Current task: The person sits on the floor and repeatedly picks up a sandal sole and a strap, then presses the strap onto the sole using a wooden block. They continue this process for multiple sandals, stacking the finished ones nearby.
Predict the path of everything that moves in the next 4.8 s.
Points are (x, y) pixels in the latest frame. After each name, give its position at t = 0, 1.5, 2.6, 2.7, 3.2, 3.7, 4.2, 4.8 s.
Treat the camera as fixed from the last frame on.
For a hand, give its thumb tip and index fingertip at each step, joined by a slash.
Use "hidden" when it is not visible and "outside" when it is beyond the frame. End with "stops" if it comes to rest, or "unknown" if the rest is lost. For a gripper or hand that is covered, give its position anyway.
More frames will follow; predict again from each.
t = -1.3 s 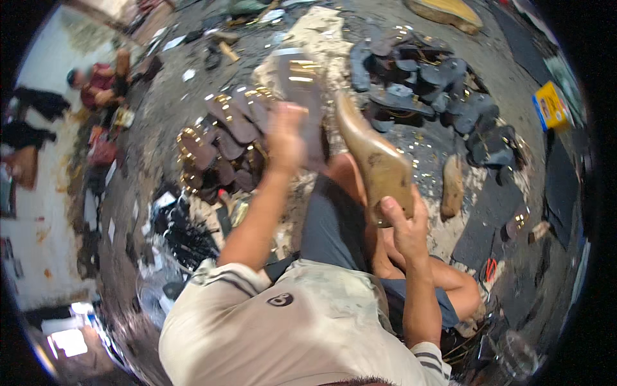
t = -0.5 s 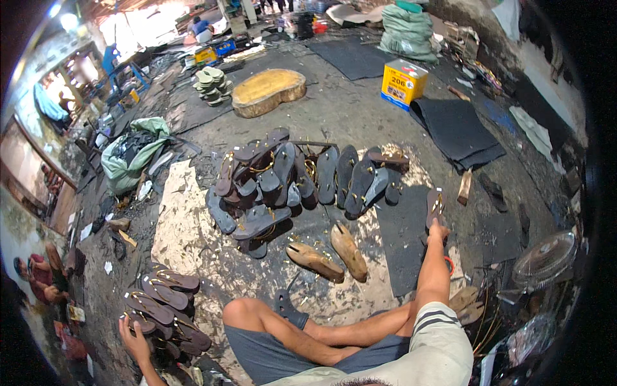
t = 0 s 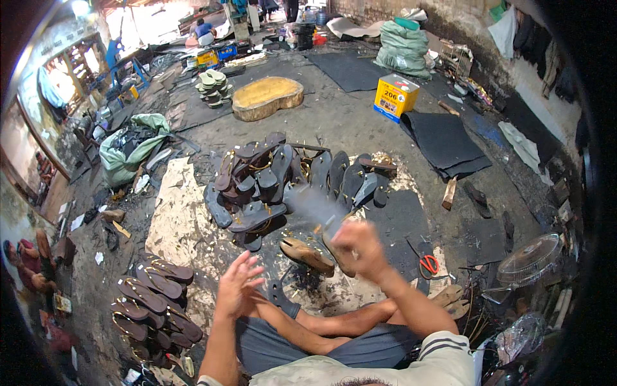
wooden shoe last: (338, 255) (329, 244) (267, 293) (265, 292) (264, 301) (260, 279) (267, 319) (269, 348)
brown sandal with gold strap: (318, 210) (276, 307) (224, 272) (213, 280) (217, 309) (243, 287) (263, 315) (282, 344)
left hand: (245, 265)/(247, 253) (285, 325)/(271, 297) (235, 302)/(238, 287) (193, 277)/(202, 252) (224, 288)/(213, 245) (265, 303)/(228, 267) (269, 343)/(248, 312) (248, 364)/(244, 334)
right hand: (343, 250)/(338, 242) (331, 249)/(323, 241) (281, 329)/(294, 300) (282, 333)/(293, 303) (280, 343)/(291, 317) (270, 325)/(278, 305) (282, 316)/(276, 297) (300, 351)/(295, 361)

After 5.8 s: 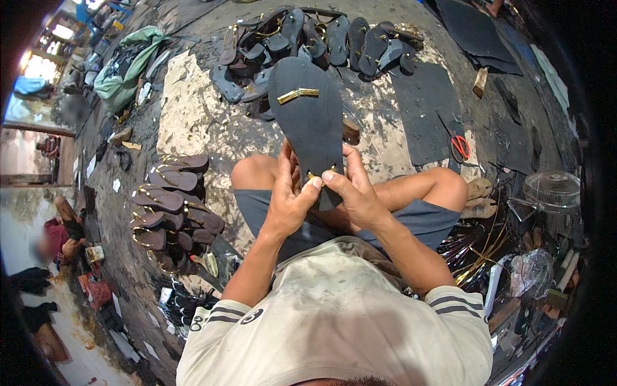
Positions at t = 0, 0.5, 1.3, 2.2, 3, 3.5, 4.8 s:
wooden shoe last: (350, 131) (350, 131) (350, 131) (350, 131) (350, 131) (350, 131) (323, 109)
wooden shoe last: (279, 159) (257, 141) (370, 117) stops
brown sandal with gold strap: (310, 125) (251, 137) (151, 218) (145, 218) stops
brown sandal with gold strap: (373, 50) (373, 50) (373, 50) (369, 43) (382, 36) (319, 216) (241, 143)
left hand: (320, 179)/(295, 135) (252, 168)/(238, 127) (147, 212)/(139, 213) (193, 169)/(193, 154) (215, 167)/(217, 157) (319, 193)/(320, 176) (244, 157)/(244, 144)
right hand: (329, 174)/(333, 143) (300, 191)/(322, 131) (379, 127)/(384, 118) (377, 64)/(377, 68) (380, 68)/(374, 67) (330, 178)/(325, 161) (332, 126)/(332, 119)

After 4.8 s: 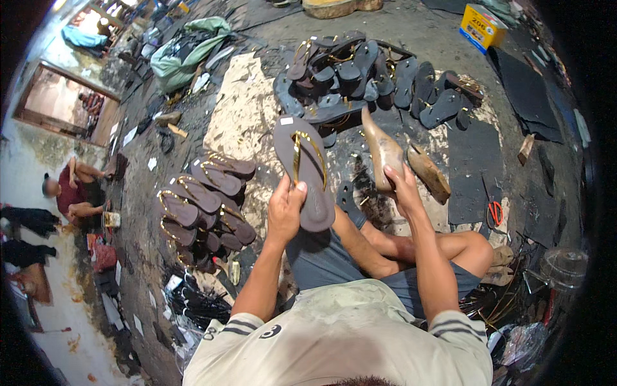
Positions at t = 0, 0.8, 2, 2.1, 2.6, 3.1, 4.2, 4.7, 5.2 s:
wooden shoe last: (384, 154) (328, 205) (320, 283) (320, 283) (354, 283) (364, 280) hidden hidden (309, 170)
brown sandal with gold strap: (305, 174) (301, 187) (345, 262) (345, 262) (338, 252) (343, 256) (346, 173) (351, 169) (251, 130)
left hand: (302, 185)/(303, 172) (254, 139)/(285, 117) (292, 303)/(296, 247) (297, 303)/(295, 247) (314, 270)/(336, 258) (321, 282)/(333, 280) (343, 225)/(335, 185) (343, 225)/(328, 181) (230, 143)/(256, 127)
right hand: (387, 172)/(388, 164) (336, 263)/(366, 229) (370, 287)/(363, 310) (372, 293)/(365, 312) (389, 210)/(350, 218) (382, 210)/(358, 216) (367, 232)/(368, 196) (364, 217)/(369, 189) (341, 211)/(353, 178)

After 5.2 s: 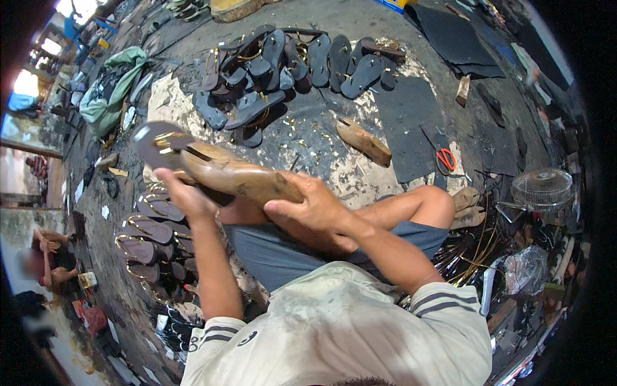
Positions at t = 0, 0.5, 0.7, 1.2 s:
wooden shoe last: (236, 176) (326, 153) stops
brown sandal with gold strap: (172, 154) (213, 245) (213, 245) hidden
dark sandal with gold strap: (362, 75) (362, 75) (358, 76) (377, 103)
left hand: (156, 173)/(177, 150) (183, 246)/(177, 241) (174, 255)/(169, 249) (188, 203)/(189, 192)
right hand: (274, 206)/(279, 170) (348, 101)/(356, 103) (350, 95)/(361, 100) (374, 112)/(370, 113)

